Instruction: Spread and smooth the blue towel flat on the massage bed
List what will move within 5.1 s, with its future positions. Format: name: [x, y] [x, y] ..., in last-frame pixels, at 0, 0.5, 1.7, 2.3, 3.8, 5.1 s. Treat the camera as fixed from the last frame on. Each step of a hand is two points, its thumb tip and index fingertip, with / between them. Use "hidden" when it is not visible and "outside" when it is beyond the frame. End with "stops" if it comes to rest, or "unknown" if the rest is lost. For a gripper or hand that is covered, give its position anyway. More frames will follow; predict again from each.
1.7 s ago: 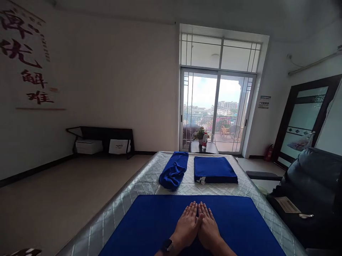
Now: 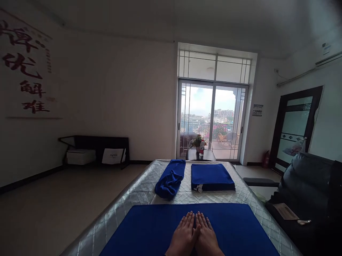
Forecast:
left hand: [199, 228]/[195, 216] [199, 228]/[194, 216] [195, 228]/[190, 216] [191, 226]/[186, 215] [188, 229]/[185, 214] [183, 229]/[178, 215]
right hand: [194, 229]/[194, 217] [193, 229]/[194, 217] [197, 229]/[200, 216] [199, 229]/[202, 216] [208, 224]/[212, 213] unknown

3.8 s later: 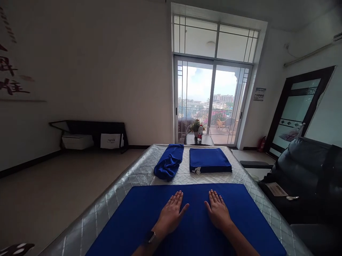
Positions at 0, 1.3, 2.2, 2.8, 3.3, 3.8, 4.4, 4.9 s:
left hand: [187, 206]/[183, 193] [182, 206]/[177, 194] [178, 207]/[174, 194] [173, 205]/[168, 194] [165, 208]/[162, 195] [161, 208]/[159, 195] [157, 208]/[154, 195] [153, 208]/[152, 195]

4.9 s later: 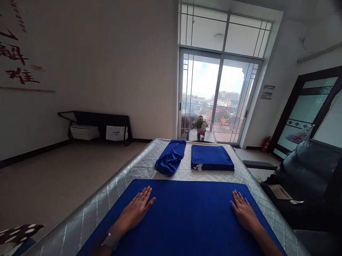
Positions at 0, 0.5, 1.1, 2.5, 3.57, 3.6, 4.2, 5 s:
left hand: [153, 202]/[152, 189] [153, 200]/[150, 188] [142, 198]/[139, 188] [128, 200]/[130, 192] [193, 231]/[194, 209] [193, 232]/[194, 210] [194, 235]/[193, 212] [192, 235]/[191, 213]
right hand: [231, 203]/[234, 193] [233, 203]/[235, 192] [237, 202]/[239, 192] [245, 200]/[247, 192] [190, 227]/[190, 209] [189, 228]/[189, 210] [188, 229]/[191, 211] [192, 232]/[197, 212]

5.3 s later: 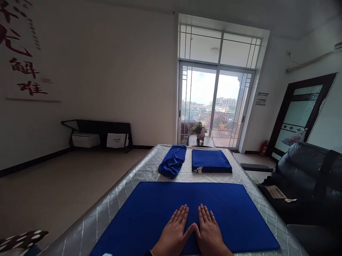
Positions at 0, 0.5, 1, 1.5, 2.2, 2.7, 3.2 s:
left hand: [192, 227]/[190, 209] [187, 228]/[185, 210] [186, 230]/[183, 210] [185, 228]/[182, 210] [184, 230]/[181, 209] [183, 230]/[178, 210] [177, 229]/[177, 210]
right hand: [194, 223]/[199, 208] [196, 222]/[201, 209] [198, 221]/[204, 208] [199, 223]/[204, 208] [200, 222]/[206, 209] [202, 222]/[208, 209] [204, 223]/[209, 209]

